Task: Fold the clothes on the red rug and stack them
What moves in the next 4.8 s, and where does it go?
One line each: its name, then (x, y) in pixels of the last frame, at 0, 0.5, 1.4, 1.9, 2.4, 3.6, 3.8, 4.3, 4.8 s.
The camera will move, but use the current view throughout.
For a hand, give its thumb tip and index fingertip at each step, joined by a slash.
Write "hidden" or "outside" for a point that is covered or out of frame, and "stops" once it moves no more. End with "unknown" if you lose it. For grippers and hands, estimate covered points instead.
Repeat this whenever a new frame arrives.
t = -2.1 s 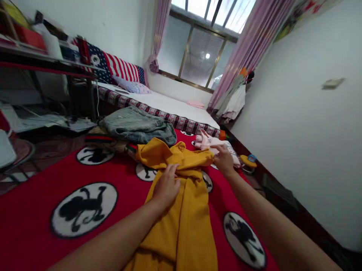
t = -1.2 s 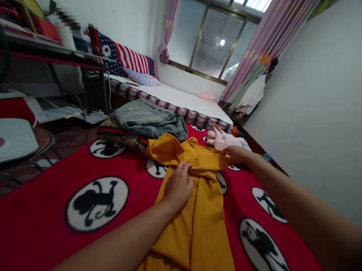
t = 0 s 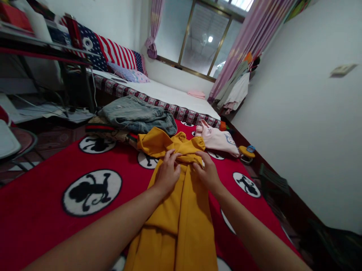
mustard yellow sweatshirt: (180, 196) (171, 202) (170, 193) (167, 189) (167, 187) (173, 197) (172, 198) (170, 198) (186, 201)
left hand: (176, 165)/(182, 155) (153, 148)/(154, 136) (176, 142)/(173, 136) (191, 145)/(187, 142) (187, 140)/(185, 137) (188, 167)/(192, 159) (182, 170)/(187, 162) (141, 131)/(135, 124) (212, 227)/(202, 220)
right hand: (195, 162)/(194, 153) (185, 173)/(191, 163) (189, 175)/(185, 170) (189, 176)/(185, 172) (189, 175)/(185, 172) (195, 174)/(193, 167) (194, 176)/(193, 167) (192, 176)/(188, 173) (207, 169)/(200, 167)

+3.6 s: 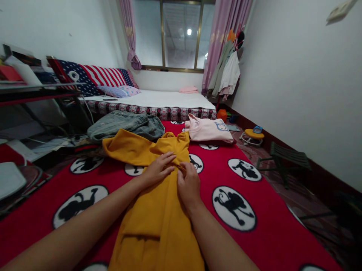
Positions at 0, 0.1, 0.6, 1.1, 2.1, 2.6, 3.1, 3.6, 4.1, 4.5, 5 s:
mustard yellow sweatshirt: (161, 199) (161, 200) (159, 202) (163, 202) (173, 213) (166, 214) (166, 212) (165, 213) (161, 221) (164, 214) (171, 203)
left hand: (175, 166)/(179, 157) (168, 171)/(173, 162) (120, 142)/(115, 137) (163, 226)/(161, 219) (161, 167)/(160, 164) (161, 167)/(161, 164) (161, 167)/(160, 163) (167, 173)/(169, 172) (164, 228)/(170, 238) (178, 191)/(181, 182) (185, 192)/(184, 175)
right hand: (181, 172)/(178, 165) (181, 173)/(178, 165) (179, 174)/(174, 172) (191, 164)/(187, 163) (176, 202)/(172, 193) (191, 255)/(171, 247) (171, 204)/(173, 203) (184, 194)/(188, 181) (178, 209)/(179, 201) (181, 204)/(182, 201) (170, 158)/(167, 150)

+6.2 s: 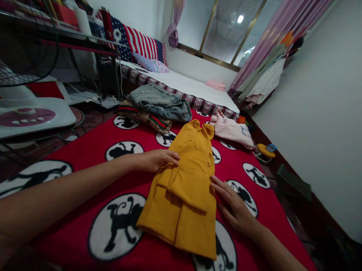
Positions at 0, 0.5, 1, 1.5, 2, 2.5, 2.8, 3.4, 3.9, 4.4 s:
mustard yellow sweatshirt: (188, 181) (190, 179) (190, 190) (199, 149) (197, 146) (195, 148) (198, 146) (197, 143) (206, 130) (232, 97)
left hand: (168, 163)/(181, 168) (154, 176)/(171, 180) (155, 207)/(162, 215) (196, 143)/(195, 132) (193, 146)/(190, 136) (184, 139)/(184, 132) (182, 139)/(183, 132) (181, 138)/(184, 132) (178, 129)/(179, 127) (181, 135)/(182, 130)
right hand: (220, 201)/(211, 184) (201, 200)/(191, 186) (208, 231)/(196, 214) (209, 145)/(217, 140) (200, 143)/(202, 135) (199, 145)/(203, 139) (181, 153)/(185, 143) (192, 163)/(185, 151) (212, 127)/(209, 125) (252, 89)/(251, 88)

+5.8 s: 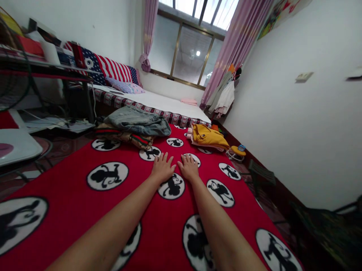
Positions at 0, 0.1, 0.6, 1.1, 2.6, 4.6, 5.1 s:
blue denim jacket: (139, 122) (139, 122) (139, 122) (139, 122) (143, 122) (140, 173) (134, 177)
right hand: (178, 162)/(182, 155) (178, 164)/(182, 157) (179, 165)/(182, 159) (181, 164)/(182, 160) (181, 166)/(179, 163) (188, 160)/(194, 154) (187, 160)/(192, 154)

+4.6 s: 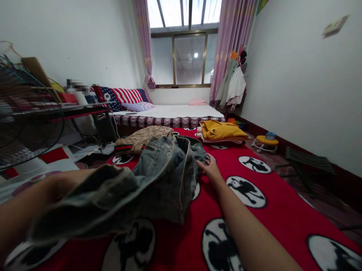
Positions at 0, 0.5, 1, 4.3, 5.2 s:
blue denim jacket: (156, 181) (150, 185) (155, 187) (158, 190) (157, 197)
right hand: (198, 159)/(205, 152) (196, 159)/(203, 153) (187, 165)/(197, 151) (198, 162)/(206, 155) (193, 162)/(201, 152)

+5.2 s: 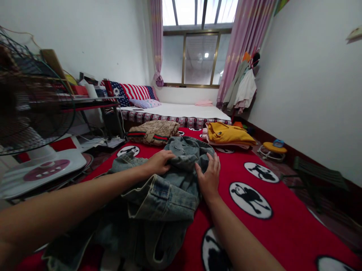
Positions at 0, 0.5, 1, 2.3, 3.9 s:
blue denim jacket: (158, 196) (159, 199) (153, 198) (171, 194) (195, 199)
left hand: (169, 167)/(177, 163) (165, 144)/(169, 140) (149, 142)/(145, 139) (138, 212)/(157, 187) (162, 141)/(159, 137)
right hand: (198, 164)/(206, 154) (184, 176)/(193, 152) (173, 183)/(171, 166) (237, 170)/(242, 155) (230, 146)/(228, 143)

